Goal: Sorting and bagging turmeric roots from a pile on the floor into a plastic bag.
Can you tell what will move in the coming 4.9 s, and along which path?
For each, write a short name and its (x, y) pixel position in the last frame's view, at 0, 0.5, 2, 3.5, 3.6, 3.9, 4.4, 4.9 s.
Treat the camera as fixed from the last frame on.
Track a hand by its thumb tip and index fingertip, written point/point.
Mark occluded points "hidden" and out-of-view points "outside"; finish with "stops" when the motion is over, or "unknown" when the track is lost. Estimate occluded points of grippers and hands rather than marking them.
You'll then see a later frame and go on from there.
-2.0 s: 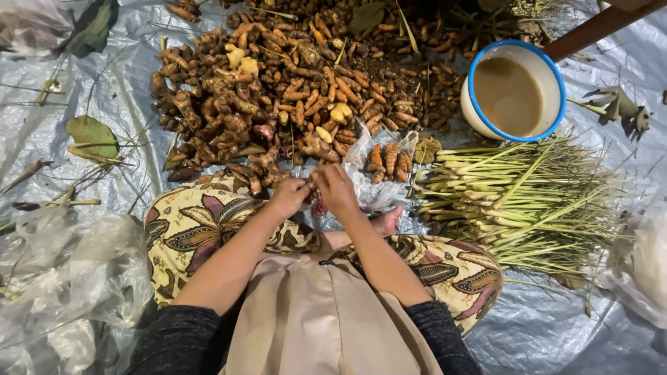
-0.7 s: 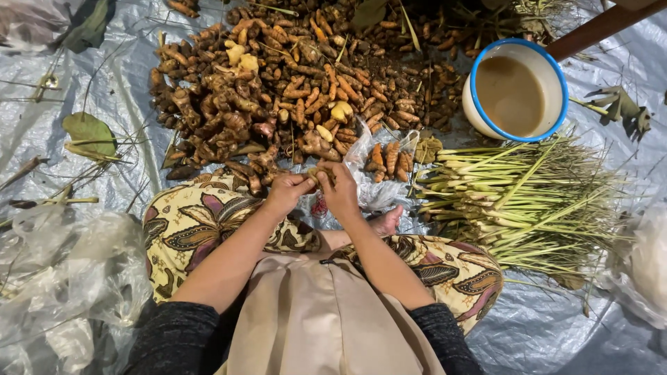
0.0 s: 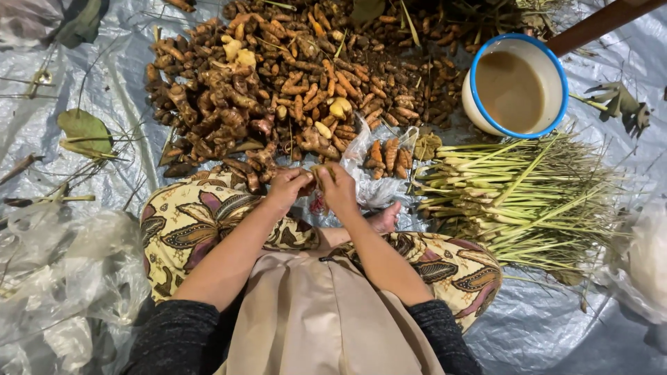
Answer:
brown wiping rag: (319, 179) (318, 180) (319, 182) (325, 181) (324, 182) (329, 178) (397, 160) (405, 156)
short turmeric root: hidden hidden hidden (316, 179) (315, 179) (325, 178) (393, 148) (393, 154)
left hand: (312, 174)/(312, 177) (312, 172)/(313, 178) (314, 179)/(312, 182) (315, 180)/(313, 175) (312, 176)/(311, 171) (315, 175)/(315, 174) (314, 177)/(315, 172) (324, 152)/(329, 148)
right hand: (320, 171)/(318, 169) (323, 168)/(319, 170) (319, 167)/(318, 171) (323, 170)/(324, 169) (316, 178)/(319, 168) (327, 167)/(330, 169) (387, 156)/(406, 155) (413, 149)/(415, 149)

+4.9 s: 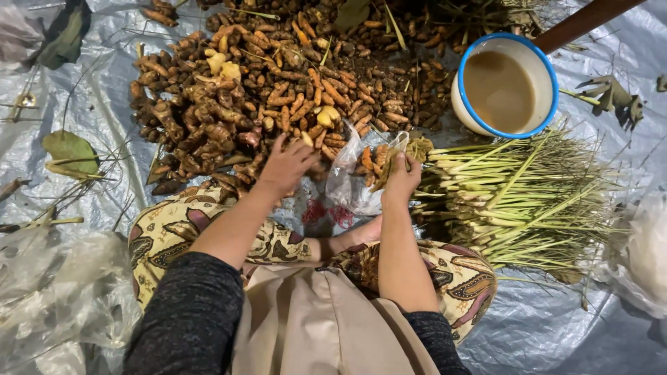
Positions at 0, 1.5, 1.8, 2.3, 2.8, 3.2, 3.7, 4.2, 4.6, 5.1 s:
brown wiping rag: (394, 162) (386, 167) (369, 171) (310, 199) (307, 197) (314, 196) (317, 208) (302, 205) (311, 206) (311, 203)
small orange turmeric root: hidden hidden (291, 190) (312, 207) (297, 205) (302, 202) (304, 204) (300, 195) (303, 209) (299, 205)
knobbly ginger root: (296, 149) (218, 178) stops
left hand: (310, 163)/(315, 159) (282, 203)/(277, 202) (289, 204)/(285, 203) (309, 213)/(310, 207) (307, 213)/(305, 210) (296, 200)/(303, 208) (296, 201)/(302, 209) (296, 199)/(298, 190) (301, 204)/(304, 198) (302, 206)/(304, 204)
right hand: (401, 155)/(404, 154) (398, 155)/(398, 154) (383, 166)/(377, 161) (311, 186)/(310, 186) (301, 197)/(304, 189) (319, 181)/(314, 183) (316, 186)/(313, 188) (287, 216)/(297, 179) (309, 189)/(309, 188) (306, 191)/(309, 194)

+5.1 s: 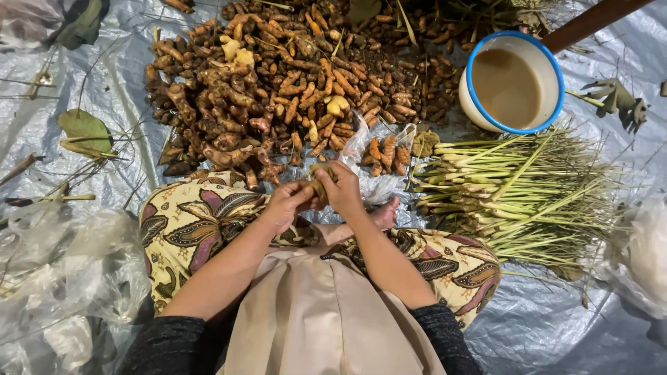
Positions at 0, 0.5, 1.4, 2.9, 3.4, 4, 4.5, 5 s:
brown wiping rag: (320, 182) (320, 186) (323, 187) (321, 185) (320, 187) (313, 182) (317, 188) (399, 164)
small orange turmeric root: (307, 185) (309, 182) (312, 184) (309, 181) (311, 181) (304, 184) (312, 186) (400, 154)
left hand: (311, 188)/(312, 186) (312, 187)/(310, 183) (307, 180)/(308, 180) (301, 177)/(300, 182) (307, 177)/(303, 172) (310, 182)/(305, 171) (315, 183)/(313, 179) (310, 181)/(312, 175)
right hand: (316, 170)/(318, 174) (314, 176)/(315, 169) (320, 169)/(321, 168) (328, 161)/(318, 173) (320, 171)/(319, 176) (301, 181)/(307, 168) (313, 172)/(315, 174) (404, 156)/(408, 158)

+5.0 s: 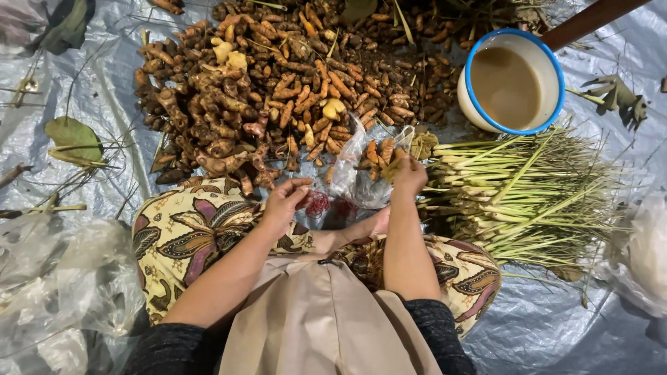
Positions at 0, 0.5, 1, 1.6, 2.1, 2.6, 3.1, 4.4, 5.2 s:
brown wiping rag: (396, 167) (397, 160) (395, 151) (338, 171) (330, 189) (326, 182) (326, 178) (323, 184) (324, 184)
long orange turmeric root: hidden hidden hidden (323, 154) (325, 188) (309, 190) (311, 186) (303, 196) (312, 195)
left hand: (306, 187)/(308, 180) (318, 163)/(324, 155) (312, 149)/(311, 138) (312, 168)/(315, 165) (321, 198)/(322, 190) (313, 196)/(311, 185) (307, 190)/(310, 184) (291, 177)/(302, 178) (306, 185)/(311, 199)
right hand: (401, 158)/(406, 160) (408, 145)/(412, 145) (402, 141)/(412, 135) (343, 155)/(340, 148) (334, 163)/(330, 162) (309, 185)/(318, 170) (322, 179)/(322, 158) (310, 182)/(318, 173) (312, 179)/(318, 173)

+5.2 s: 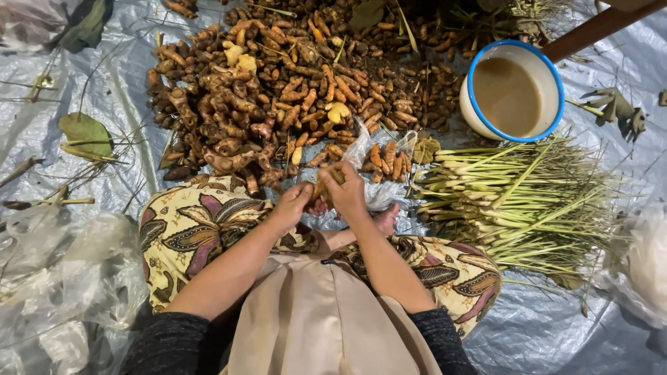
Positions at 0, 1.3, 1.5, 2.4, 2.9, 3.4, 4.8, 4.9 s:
brown wiping rag: (327, 182) (329, 196) (325, 195) (329, 193) (331, 184) (326, 183) (332, 184) (334, 183)
long orange turmeric root: (315, 193) (321, 190) (305, 181) (321, 193) (315, 189) (314, 190) (324, 188) (320, 184)
left hand: (310, 183)/(315, 196) (316, 189)/(319, 197) (305, 180)/(296, 170) (322, 200)/(319, 186) (319, 190)/(313, 190) (310, 184)/(314, 192) (318, 190)/(320, 191) (310, 185)/(312, 192)
right hand: (315, 177)/(321, 171) (338, 172)/(338, 185) (314, 186)/(321, 187) (331, 169)/(332, 178) (322, 176)/(328, 172) (319, 178)/(327, 152) (337, 165)/(337, 171) (345, 164)/(337, 170)

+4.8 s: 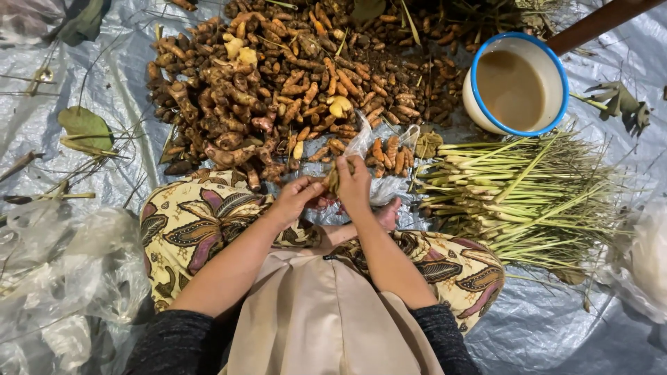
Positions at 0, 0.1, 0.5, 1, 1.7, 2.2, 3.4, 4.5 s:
long orange turmeric root: (325, 182) (322, 178) (316, 182) (308, 181) (303, 175) (313, 167) (307, 174) (313, 186)
left hand: (319, 185)/(321, 185) (312, 180)/(314, 187) (321, 181)/(323, 187) (300, 171)/(310, 179) (312, 180)/(304, 172) (303, 185)/(305, 169) (315, 180)/(301, 160) (319, 185)/(312, 178)
right hand: (339, 159)/(338, 164) (346, 158)/(339, 164) (325, 167)/(325, 167) (321, 174)/(323, 151) (328, 171)/(329, 168) (310, 180)/(320, 155) (331, 165)/(331, 167) (329, 167)/(324, 173)

